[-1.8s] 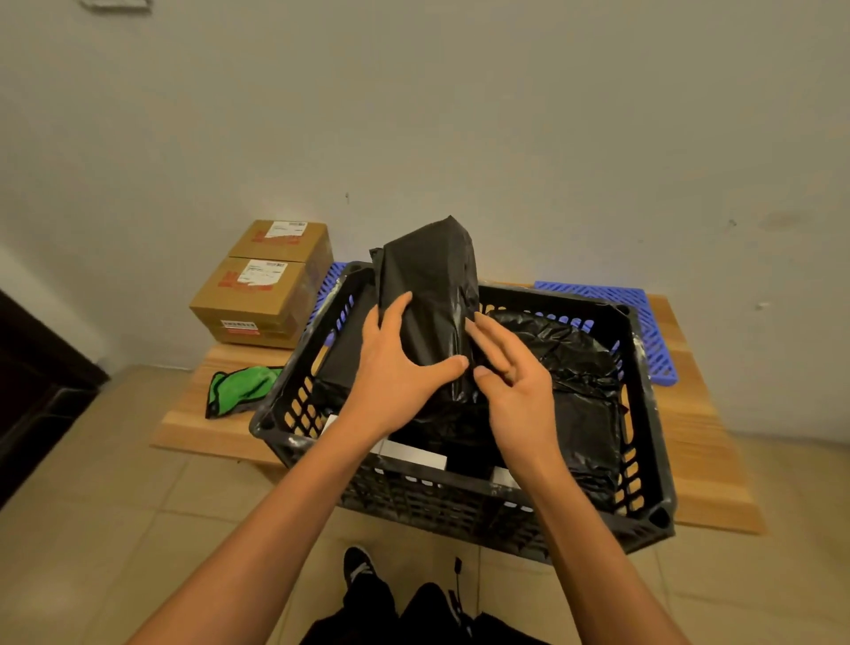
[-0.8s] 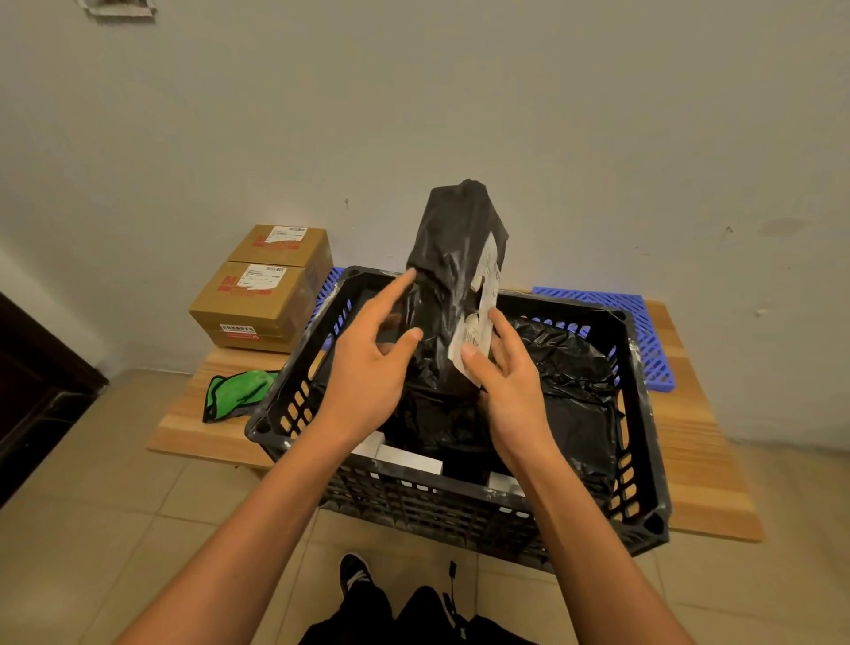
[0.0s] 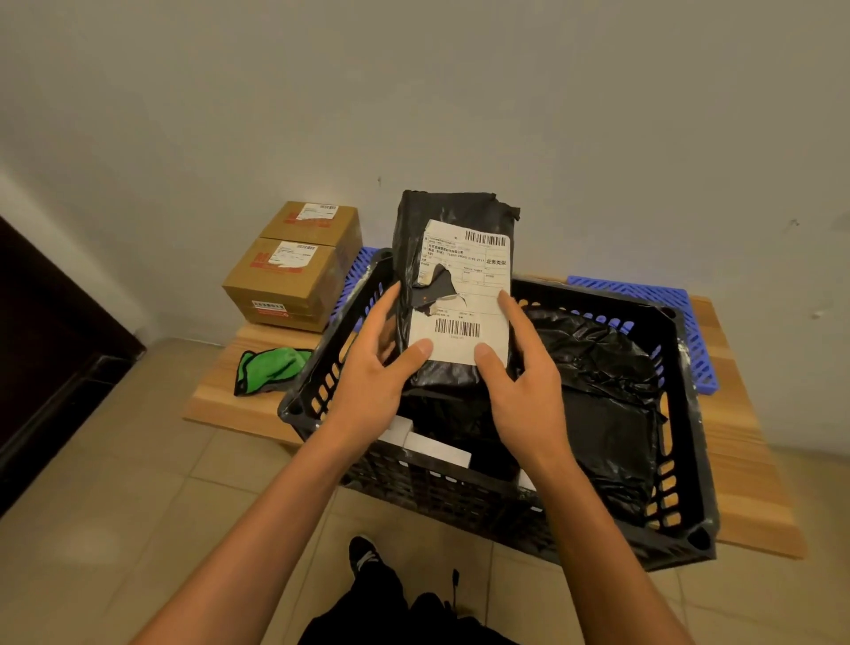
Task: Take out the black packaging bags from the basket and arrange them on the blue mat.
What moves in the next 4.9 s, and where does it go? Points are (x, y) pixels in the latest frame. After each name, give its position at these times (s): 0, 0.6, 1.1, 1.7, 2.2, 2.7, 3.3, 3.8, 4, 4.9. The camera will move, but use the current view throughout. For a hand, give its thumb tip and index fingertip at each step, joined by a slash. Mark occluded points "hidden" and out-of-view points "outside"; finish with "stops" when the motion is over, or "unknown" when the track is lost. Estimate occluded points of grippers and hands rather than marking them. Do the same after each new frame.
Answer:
black package with a hole in its label: (454, 286) (369, 258) (325, 196) (432, 163) (434, 207) (417, 261) (413, 275) (423, 276) (422, 275) (415, 246)
left hand: (426, 345)/(401, 285) (341, 314)/(325, 259) (303, 251)/(295, 197) (400, 199)/(398, 161) (404, 224)/(409, 202) (391, 273)/(393, 255) (386, 290)/(388, 274) (400, 294)/(402, 277) (400, 287)/(401, 274) (393, 236)/(403, 219)
right hand: (481, 348)/(505, 294) (400, 318)/(413, 272) (360, 251)/(367, 212) (451, 212)/(459, 164) (446, 236)/(449, 208) (443, 287)/(427, 260) (434, 306)/(420, 273) (446, 308)/(432, 272) (441, 299)/(433, 272) (433, 245)/(430, 229)

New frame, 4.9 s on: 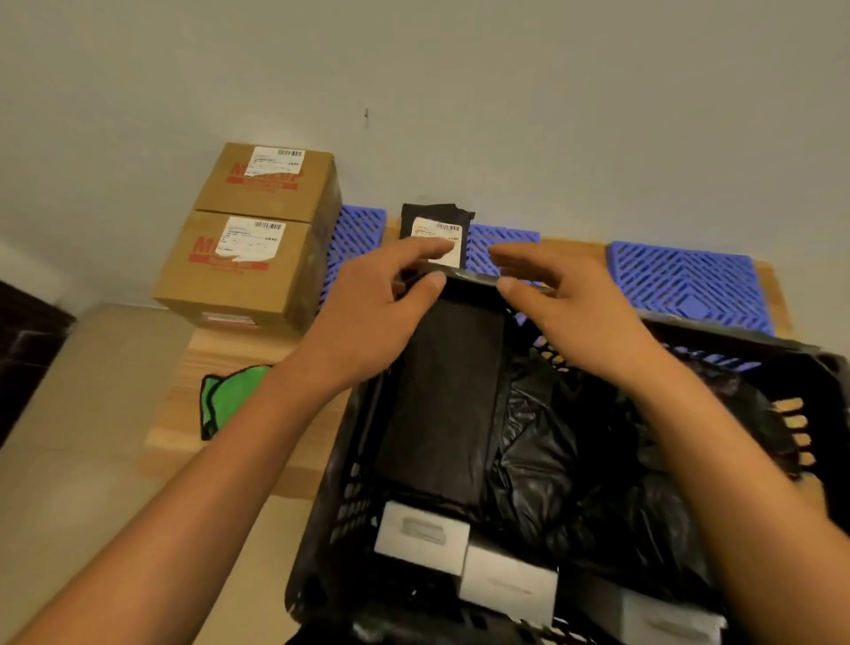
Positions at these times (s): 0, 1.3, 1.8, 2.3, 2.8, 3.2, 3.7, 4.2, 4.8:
flat black package with white label: (445, 406) (450, 374) (495, 340) (552, 371) (570, 374) (574, 346) (556, 189) (535, 142) (506, 238)
left hand: (436, 272)/(450, 238) (479, 445)/(449, 372) (503, 463)/(490, 392) (513, 450)/(521, 398) (538, 464)/(566, 407) (525, 423)/(555, 366) (497, 245)/(522, 183) (484, 158)/(507, 120) (476, 252)/(496, 220)
right hand: (499, 282)/(489, 248) (521, 441)/(496, 385) (565, 430)/(545, 384) (618, 454)/(645, 388) (644, 461)/(685, 398) (643, 429)/(686, 364) (609, 252)/(640, 175) (572, 182)/(575, 131) (538, 244)/(530, 220)

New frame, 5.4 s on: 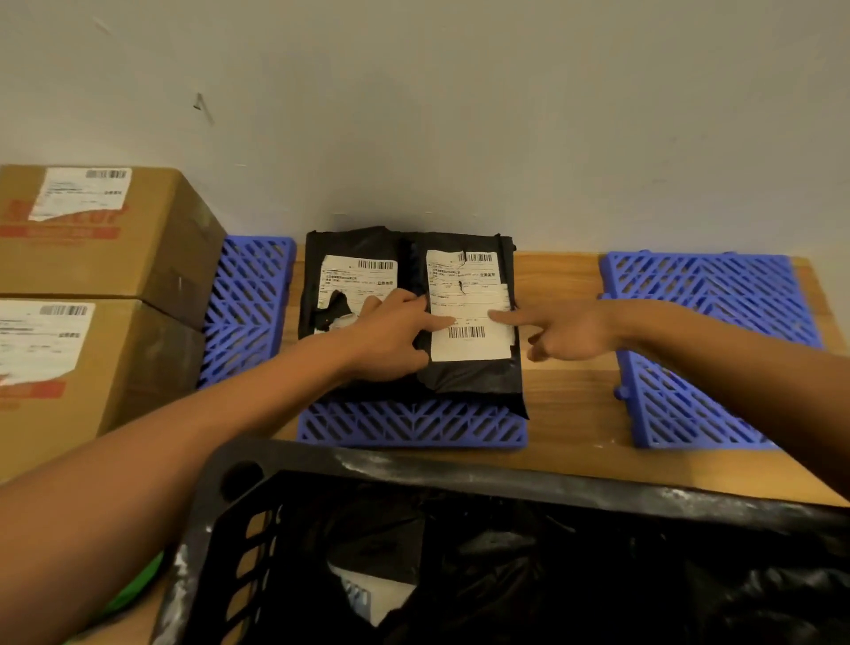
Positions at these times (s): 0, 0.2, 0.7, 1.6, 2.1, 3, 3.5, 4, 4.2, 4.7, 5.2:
crinkled black package with label and white patch: (815, 613) (815, 613) (815, 613) (815, 613) (765, 614) outside outside outside outside outside outside
left hand: (428, 350)/(453, 310) (429, 338)/(453, 312) (400, 291)/(417, 275) outside outside outside unknown
right hand: (530, 352)/(490, 308) (550, 353)/(491, 309) (533, 329)/(507, 299) outside outside outside outside unknown

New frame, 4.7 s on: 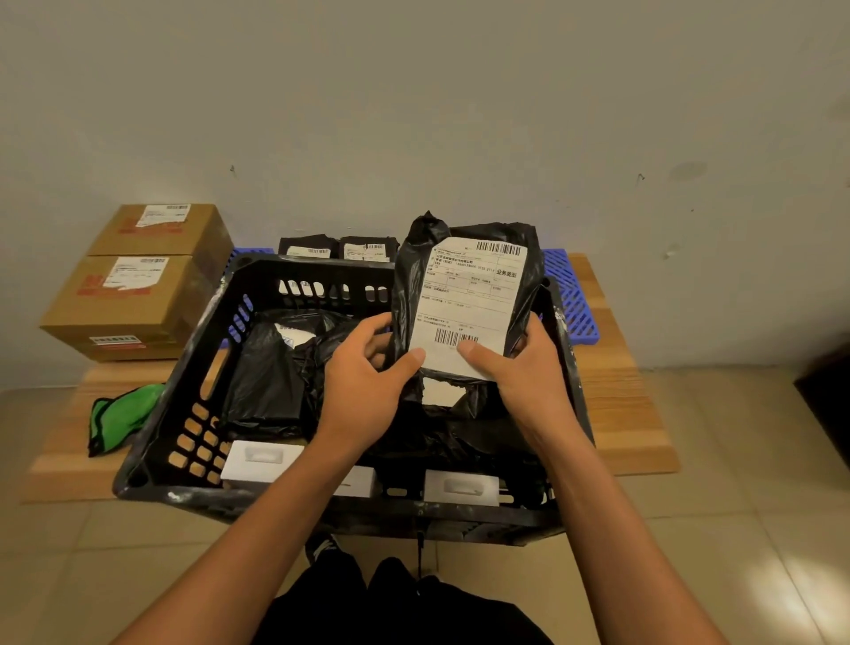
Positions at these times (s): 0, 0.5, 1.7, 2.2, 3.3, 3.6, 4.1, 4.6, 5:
crinkled black package with label and white patch: (467, 306) (452, 302) (317, 188) (277, 160) (309, 262) (308, 261) (306, 242) stops
left hand: (417, 351)/(404, 316) (407, 348)/(404, 300) (282, 228)/(275, 191) (239, 185)/(237, 155) (292, 286)/(292, 269) (292, 284)/(292, 268) (259, 226)/(266, 217) (325, 275)/(336, 258) (411, 373)/(413, 343)
right hand: (461, 343)/(489, 304) (482, 333)/(493, 280) (349, 210)/(348, 174) (302, 176)/(299, 150) (314, 276)/(321, 263) (316, 277)/(322, 263) (301, 223)/(304, 216) (383, 276)/(373, 257) (427, 415)/(437, 360)

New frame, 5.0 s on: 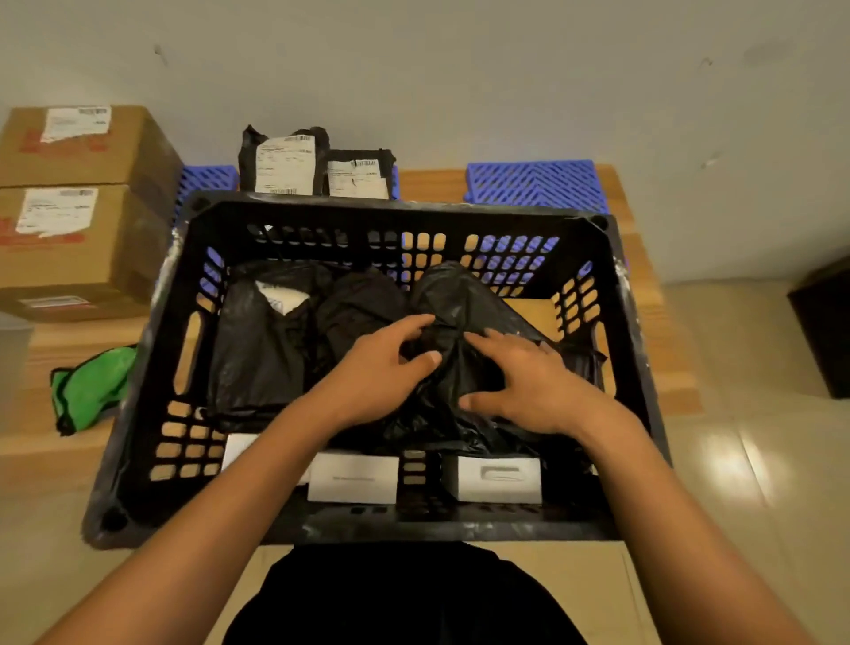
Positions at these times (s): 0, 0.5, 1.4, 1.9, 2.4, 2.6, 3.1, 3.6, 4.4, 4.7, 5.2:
loose black package with cracked label: (511, 392) (517, 400) (503, 311) (483, 309) (424, 309) (432, 308) (408, 250) (351, 97) (365, 166) (369, 182) (365, 183)
left hand: (439, 350)/(436, 308) (451, 378)/(452, 346) (421, 371)/(407, 320) (434, 373)/(405, 319) (377, 357)/(345, 305) (381, 351)/(338, 289) (349, 285)/(323, 212) (286, 122)/(296, 74) (334, 177)/(344, 160) (337, 200)/(349, 179) (327, 200)/(345, 183)
right hand: (459, 398)/(465, 325) (483, 457)/(471, 343) (522, 308)/(480, 296) (517, 276)/(477, 282) (494, 323)/(530, 240) (471, 343)/(473, 271) (456, 279)/(460, 212) (395, 124)/(392, 71) (393, 174)/(384, 149) (396, 197)/(376, 176) (393, 199)/(372, 180)

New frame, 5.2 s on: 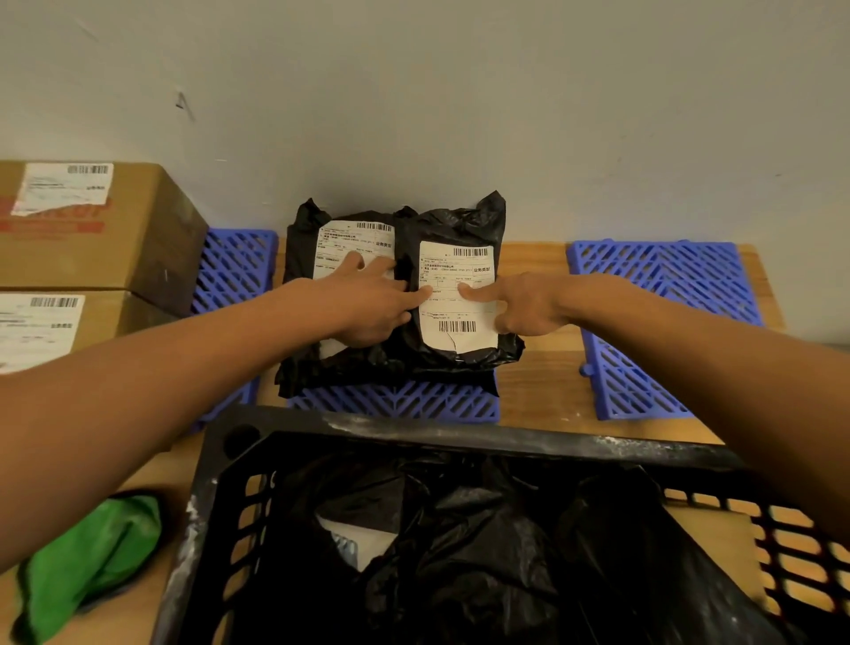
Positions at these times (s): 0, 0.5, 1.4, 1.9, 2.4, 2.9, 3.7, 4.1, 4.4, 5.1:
loose black package with cracked label: (457, 287) (476, 289) (476, 289) (476, 289) (476, 289) hidden hidden hidden hidden hidden
bulky black package with torn label: (644, 565) (644, 565) (644, 565) (606, 532) (656, 554) outside outside outside outside outside
left hand: (405, 312)/(427, 282) (415, 284)/(426, 264) outside outside/(548, 638) outside outside unknown
right hand: (497, 317)/(464, 279) (493, 288)/(481, 260) outside/(638, 552) outside/(628, 559) outside/(774, 609) unknown

